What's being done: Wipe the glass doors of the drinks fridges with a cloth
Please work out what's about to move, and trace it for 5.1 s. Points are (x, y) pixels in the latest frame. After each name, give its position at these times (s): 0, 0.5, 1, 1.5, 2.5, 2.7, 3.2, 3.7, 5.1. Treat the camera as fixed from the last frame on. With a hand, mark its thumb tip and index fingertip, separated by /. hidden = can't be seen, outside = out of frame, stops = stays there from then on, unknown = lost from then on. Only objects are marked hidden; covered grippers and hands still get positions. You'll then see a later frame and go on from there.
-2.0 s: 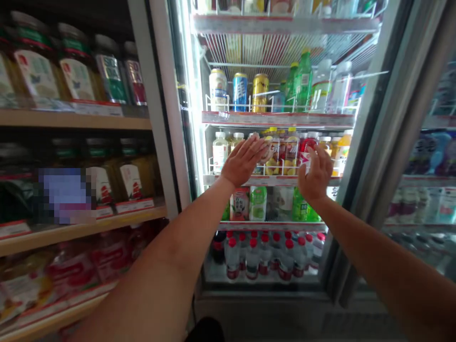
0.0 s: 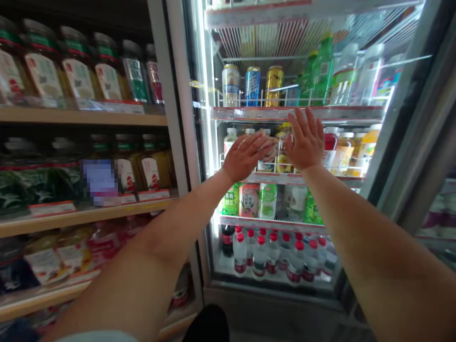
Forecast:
crumpled beige cloth: (266, 148) (263, 146) (275, 165) (270, 143) (276, 157) (265, 138) (253, 150) (261, 170) (295, 153)
left hand: (258, 158)/(273, 148) (254, 160)/(267, 147) (265, 170)/(277, 165) (260, 155)/(271, 145) (266, 163)/(279, 155) (260, 152)/(268, 137) (244, 162)/(253, 148) (248, 174)/(264, 165) (247, 159)/(244, 138)
right hand: (288, 137)/(288, 114) (288, 137)/(287, 114) (289, 137)/(288, 115) (290, 138)/(288, 116) (292, 138)/(287, 115) (291, 138)/(287, 115) (292, 139)/(288, 115) (293, 138)/(288, 115) (293, 168)/(285, 154)

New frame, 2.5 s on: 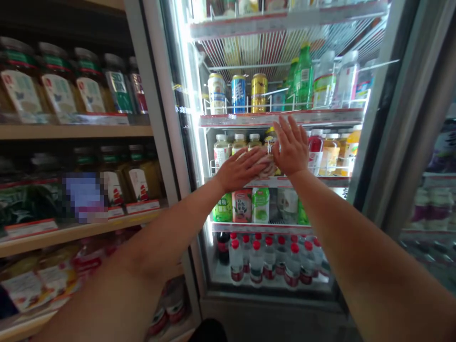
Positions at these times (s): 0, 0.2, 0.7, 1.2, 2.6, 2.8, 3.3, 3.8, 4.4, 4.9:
crumpled beige cloth: (263, 162) (251, 144) (240, 156) (249, 175) (281, 158) (263, 188) (309, 170) (344, 179) (319, 186) (298, 174)
left hand: (254, 169)/(266, 160) (247, 158)/(254, 143) (232, 169)/(240, 154) (237, 180)/(252, 171) (235, 165)/(231, 145) stops
right hand: (277, 143)/(271, 121) (276, 143)/(270, 121) (277, 144)/(271, 121) (278, 143)/(272, 121) (280, 172)/(271, 159) (268, 196)/(253, 191) (308, 179)/(304, 164) (339, 184)/(347, 166) (322, 195)/(312, 182) (302, 181)/(290, 170)

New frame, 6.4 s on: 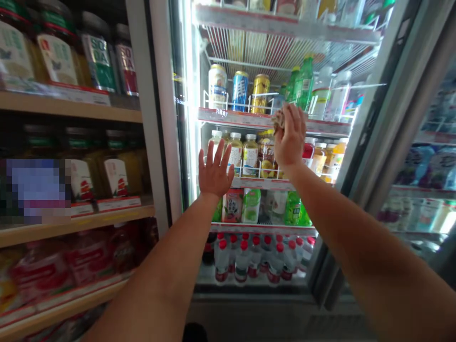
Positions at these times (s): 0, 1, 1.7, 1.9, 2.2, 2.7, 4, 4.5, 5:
crumpled beige cloth: (281, 120) (249, 201) (271, 182) (250, 201) (254, 208) (279, 219) (356, 214) (354, 229) (352, 244)
framed glass fridge door: (269, 131) (269, 131) (269, 131) (269, 131) (269, 131) (269, 131) (267, 138) (263, 150) (260, 161)
left hand: (232, 166)/(231, 145) (232, 167)/(232, 145) (227, 186)/(228, 168) (226, 185)/(227, 167) (226, 186)/(228, 167) (227, 185)/(228, 167) (231, 186)/(225, 167) (232, 188)/(221, 167) (232, 203)/(226, 185)
right hand: (279, 131)/(278, 107) (257, 206)/(242, 203) (270, 192)/(269, 176) (252, 210)/(239, 202) (260, 215)/(248, 207) (288, 226)/(274, 218) (350, 215)/(359, 213) unknown

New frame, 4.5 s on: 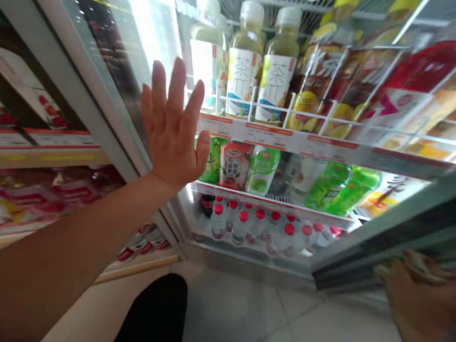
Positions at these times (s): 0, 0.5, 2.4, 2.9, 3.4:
crumpled beige cloth: (439, 253) (413, 267) hidden hidden outside
framed glass fridge door: (315, 50) (294, 89) hidden hidden hidden
left hand: (215, 139)/(195, 84) (211, 169)/(202, 130) unknown

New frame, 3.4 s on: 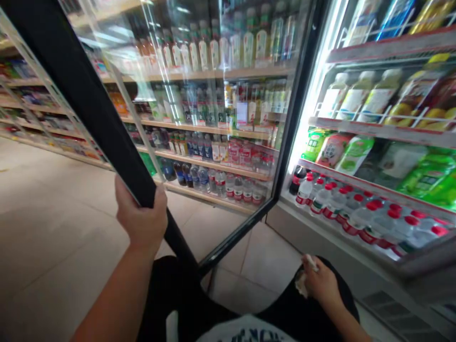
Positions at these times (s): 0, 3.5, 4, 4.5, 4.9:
crumpled beige cloth: (305, 278) hidden (226, 112) (218, 110) (227, 117)
framed glass fridge door: (199, 105) (222, 73) (219, 63) (206, 66) (195, 69)
left hand: (164, 189)/(117, 171) (168, 138)/(164, 137) (162, 133)/(151, 126) unknown

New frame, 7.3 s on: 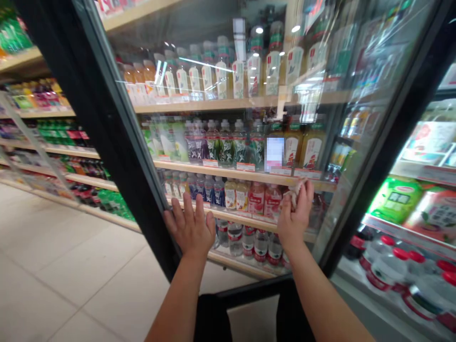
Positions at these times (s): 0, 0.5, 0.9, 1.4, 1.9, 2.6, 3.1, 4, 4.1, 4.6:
crumpled beige cloth: (296, 193) (291, 197) (297, 198) (274, 197) (262, 206) (277, 216) (279, 213) (303, 214) (288, 216) (260, 214)
framed glass fridge door: (246, 109) (245, 113) (246, 113) (254, 105) (254, 116) (255, 132) (257, 92) (249, 101) stops
left hand: (209, 213)/(199, 194) (207, 214)/(198, 197) (208, 212)/(199, 197) (210, 210)/(201, 193) (210, 211)/(201, 193) (214, 220)/(208, 200) (207, 231)/(203, 211) stops
right hand: (281, 203)/(296, 186) (282, 203)/(298, 188) (283, 204)/(299, 189) (272, 206)/(281, 189) (262, 216)/(263, 200) (277, 224)/(273, 203) (269, 228)/(266, 207) (286, 221)/(300, 200) (278, 223)/(288, 203) (265, 222)/(256, 203)

